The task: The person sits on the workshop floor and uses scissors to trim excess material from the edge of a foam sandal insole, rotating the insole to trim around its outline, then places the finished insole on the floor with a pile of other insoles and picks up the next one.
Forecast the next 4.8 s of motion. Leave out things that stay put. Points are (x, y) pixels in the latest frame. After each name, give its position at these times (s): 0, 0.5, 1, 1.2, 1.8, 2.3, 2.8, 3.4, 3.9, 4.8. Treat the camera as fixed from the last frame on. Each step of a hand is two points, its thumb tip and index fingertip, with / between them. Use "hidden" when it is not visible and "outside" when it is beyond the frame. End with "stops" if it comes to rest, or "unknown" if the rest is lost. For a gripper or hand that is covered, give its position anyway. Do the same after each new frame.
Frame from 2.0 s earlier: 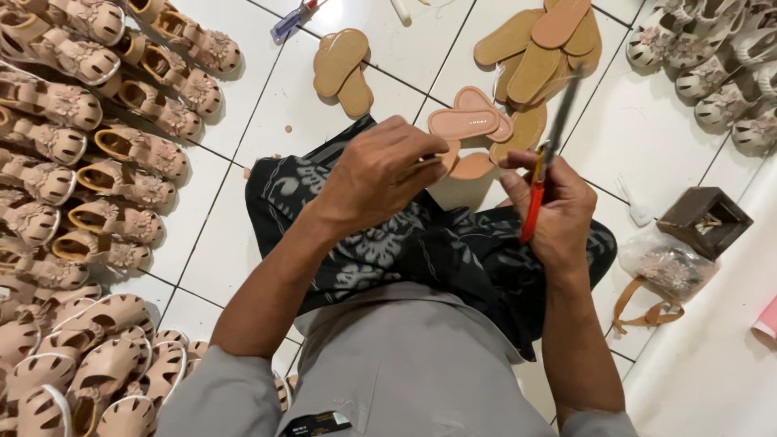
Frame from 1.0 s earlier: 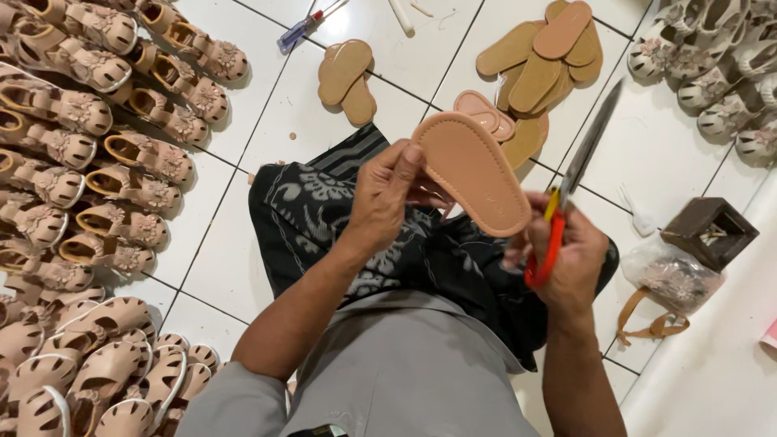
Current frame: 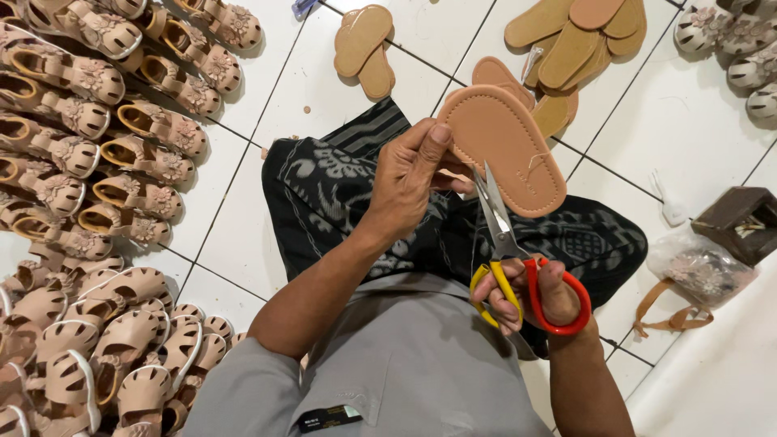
scissors with red and yellow handles: (505, 243) (503, 240) (503, 240) (500, 238) (520, 246) (506, 247) (501, 242) (579, 196) (581, 200) (534, 246)
pink and tan foam insole: (503, 151) (505, 151) (505, 149) (505, 144) (500, 151) (507, 158) (507, 157) (504, 164) (501, 170) (484, 163)
left hand: (439, 127)/(464, 147) (440, 126)/(465, 149) (438, 129)/(466, 148) (437, 129)/(467, 145) (437, 135)/(464, 151) (443, 138)/(469, 155) (439, 136)/(466, 157) (457, 169)/(474, 174) (425, 151)/(455, 153) (472, 155)/(471, 170)
right hand: (569, 266)/(481, 297) (567, 266)/(478, 296) (566, 266)/(475, 293) (543, 269)/(477, 288) (577, 296)/(487, 279) (581, 282)/(481, 299) (572, 278)/(479, 294) (533, 216)/(530, 229) (531, 220)/(527, 242) (568, 287)/(501, 274)

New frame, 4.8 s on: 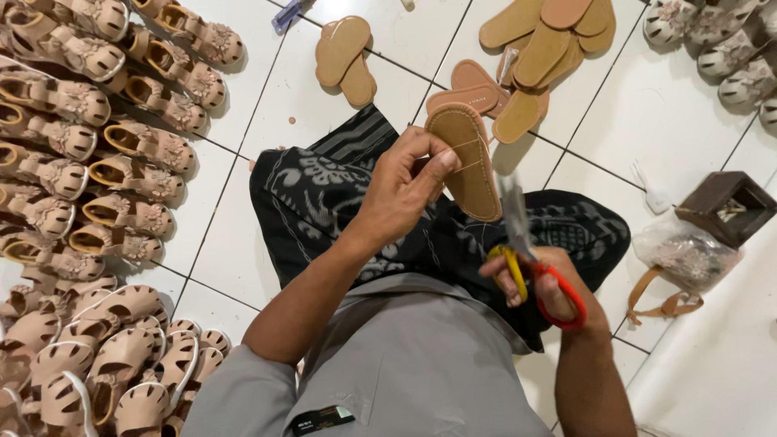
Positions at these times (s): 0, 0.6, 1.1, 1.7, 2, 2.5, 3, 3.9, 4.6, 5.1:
scissors with red and yellow handles: (520, 239) (506, 242) (515, 233) (556, 204) (557, 211) (551, 214) (527, 252) (535, 198) (543, 196) (534, 199)
pink and tan foam insole: (465, 161) (461, 166) (469, 178) (486, 194) (489, 200) (492, 193) (466, 198) (457, 171) (353, 53) (353, 53)
pink and tan foam insole: hidden hidden hidden (428, 169) (428, 169) hidden hidden hidden (428, 173) (455, 186)
left hand: (452, 154)/(453, 169) (450, 159)/(457, 175) (453, 174)/(461, 187) (459, 190)/(467, 202) (422, 161)/(423, 142) (473, 171)/(468, 168) (453, 175)/(443, 165) (438, 156)/(414, 113) (438, 175)/(409, 158) (438, 193)/(426, 175)
right hand: (553, 277)/(490, 269) (556, 267)/(492, 289) (581, 249)/(493, 284) (504, 245)/(515, 220) (505, 235)/(510, 226) (500, 230)/(507, 220) (595, 265)/(504, 281) (482, 222)/(485, 217) (513, 203)/(512, 206) (502, 210)/(501, 213)

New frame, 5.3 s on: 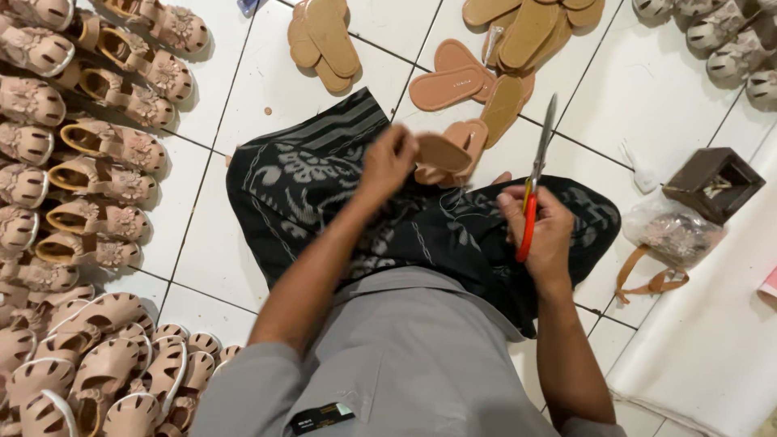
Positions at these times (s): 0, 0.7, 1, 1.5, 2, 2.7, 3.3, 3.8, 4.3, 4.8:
scissors with red and yellow handles: (533, 188) (568, 112) (588, 127) (509, 203) (484, 218) (478, 220) (486, 220) (495, 224) (572, 168) (520, 161)
pink and tan foam insole: (439, 152) (457, 111) (464, 125) (448, 120) (458, 130) (458, 137) (468, 132) (471, 144) (469, 146) (461, 163)
left hand: (428, 128)/(419, 124) (373, 86)/(421, 83) (386, 120)/(429, 104) (387, 96)/(421, 103) (396, 105)/(426, 111) (398, 109)/(428, 119) (398, 112)/(432, 114) (401, 119)/(433, 121) (412, 139)/(439, 137) (425, 166)/(434, 168)
right hand: (502, 197)/(505, 198) (507, 144)/(507, 140) (517, 161)/(513, 147) (565, 250)/(485, 240) (553, 230)/(490, 260) (538, 237)/(466, 269) (538, 253)/(472, 264) (540, 255)/(479, 267) (514, 190)/(509, 199) (515, 188)/(509, 208)

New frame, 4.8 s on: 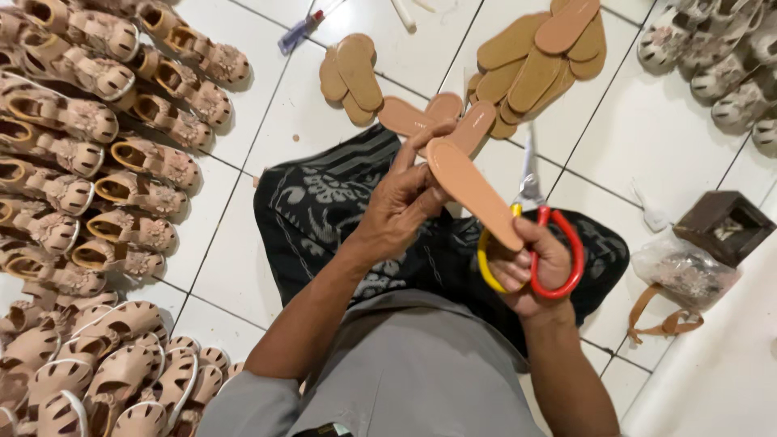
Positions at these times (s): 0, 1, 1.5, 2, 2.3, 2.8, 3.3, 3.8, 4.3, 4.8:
scissors with red and yellow handles: (531, 194) (510, 233) (511, 226) (622, 181) (490, 204) (565, 201) (551, 213) (537, 215) (504, 223) (492, 204)
pink and tan foam insole: (474, 193) (467, 196) (464, 187) (551, 147) (470, 153) (428, 112) (351, 58) (354, 84) stops
pink and tan foam insole: hidden hidden hidden (408, 193) (408, 193) (408, 193) (408, 193) (401, 181) (415, 182) (441, 169)
left hand: (440, 194)/(448, 197) (447, 179)/(451, 192) (439, 170)/(443, 184) (433, 151)/(438, 141) (450, 152)/(478, 147) (370, 110)/(441, 112) (336, 45)/(367, 53) (422, 179)/(385, 160) (433, 179)/(406, 146) (419, 124)/(420, 130)
right hand: (526, 220)/(519, 239) (561, 250)/(498, 283) (530, 259)/(490, 254) (564, 193)/(554, 193) (476, 213)/(505, 208) (526, 207)/(532, 197) (519, 222)/(525, 211) (510, 228)/(513, 219) (480, 234)/(484, 223) (467, 188)/(491, 183)

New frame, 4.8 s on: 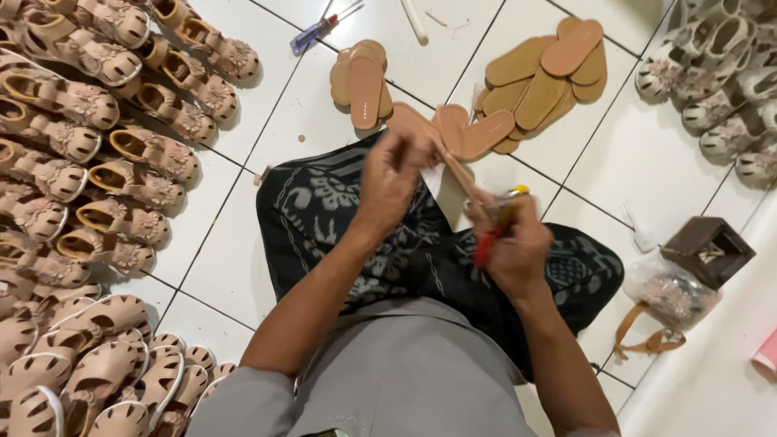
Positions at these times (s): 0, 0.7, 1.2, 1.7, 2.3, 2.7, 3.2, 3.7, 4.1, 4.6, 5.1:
scissors with red and yellow handles: (495, 216) (565, 230) (499, 264) (494, 263) (493, 263) (501, 264) (491, 254) (579, 209) (536, 202) (515, 251) (512, 252)
pink and tan foam insole: (461, 177) (482, 161) (496, 166) (493, 167) (500, 170) (499, 167) (510, 178) (508, 183) (496, 198) (483, 179) (492, 194)
pink and tan foam insole: (449, 213) (445, 223) (450, 233) (435, 231) (428, 232) (424, 233) (447, 243) (436, 239) hidden hidden hidden
left hand: (429, 133)/(429, 139) (422, 147)/(449, 162) (433, 158)/(458, 176) (433, 159)/(457, 177) (434, 160)/(459, 174) (433, 158)/(459, 172) (444, 168)/(469, 182) (445, 170)/(472, 180) (461, 215)/(463, 218) (462, 181)/(460, 193) (465, 190)/(460, 204)
right hand: (472, 199)/(496, 195) (570, 257)/(522, 239) (561, 279)/(503, 308) (549, 287)/(508, 302) (552, 281)/(508, 299) (557, 287)/(486, 312) (554, 268)/(482, 313) (545, 227)/(535, 236) (526, 221)/(519, 232) (542, 289)/(487, 280) (563, 273)/(494, 296)

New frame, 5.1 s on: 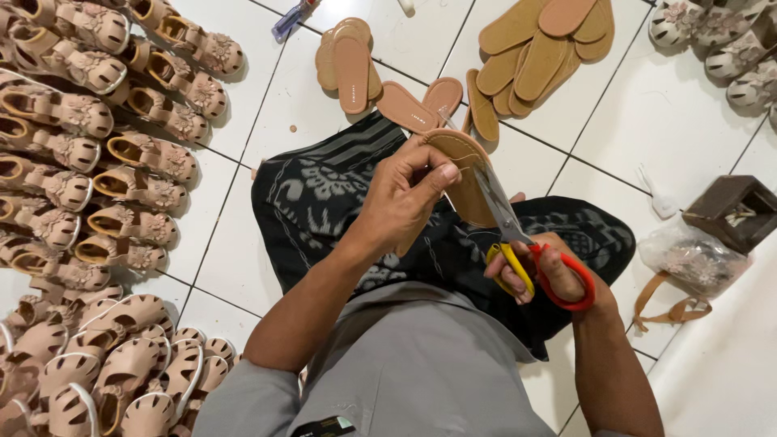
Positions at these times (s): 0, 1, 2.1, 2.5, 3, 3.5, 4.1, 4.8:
scissors with red and yellow handles: (512, 231) (457, 170) (492, 242) (490, 244) (487, 245) (486, 244) (483, 243) (581, 191)
pink and tan foam insole: (469, 177) (356, 56) (381, 57) stops
pink and tan foam insole: hidden (403, 216) (470, 153) (474, 159) (479, 160) (478, 155) (485, 164) (495, 183)
left hand: (456, 170)/(453, 185) (379, 153)/(386, 157) (407, 144)/(436, 154) (412, 147)/(438, 158) (412, 153)/(442, 158) (413, 152)/(437, 159) (420, 161)/(445, 166) (411, 172)/(421, 137)
right hand: (565, 251)/(498, 276) (437, 192)/(440, 159) (560, 269)/(476, 290) (554, 256)/(502, 282) (551, 268)/(483, 297) (544, 261)/(488, 294) (545, 254)/(481, 300) (530, 211)/(531, 218)

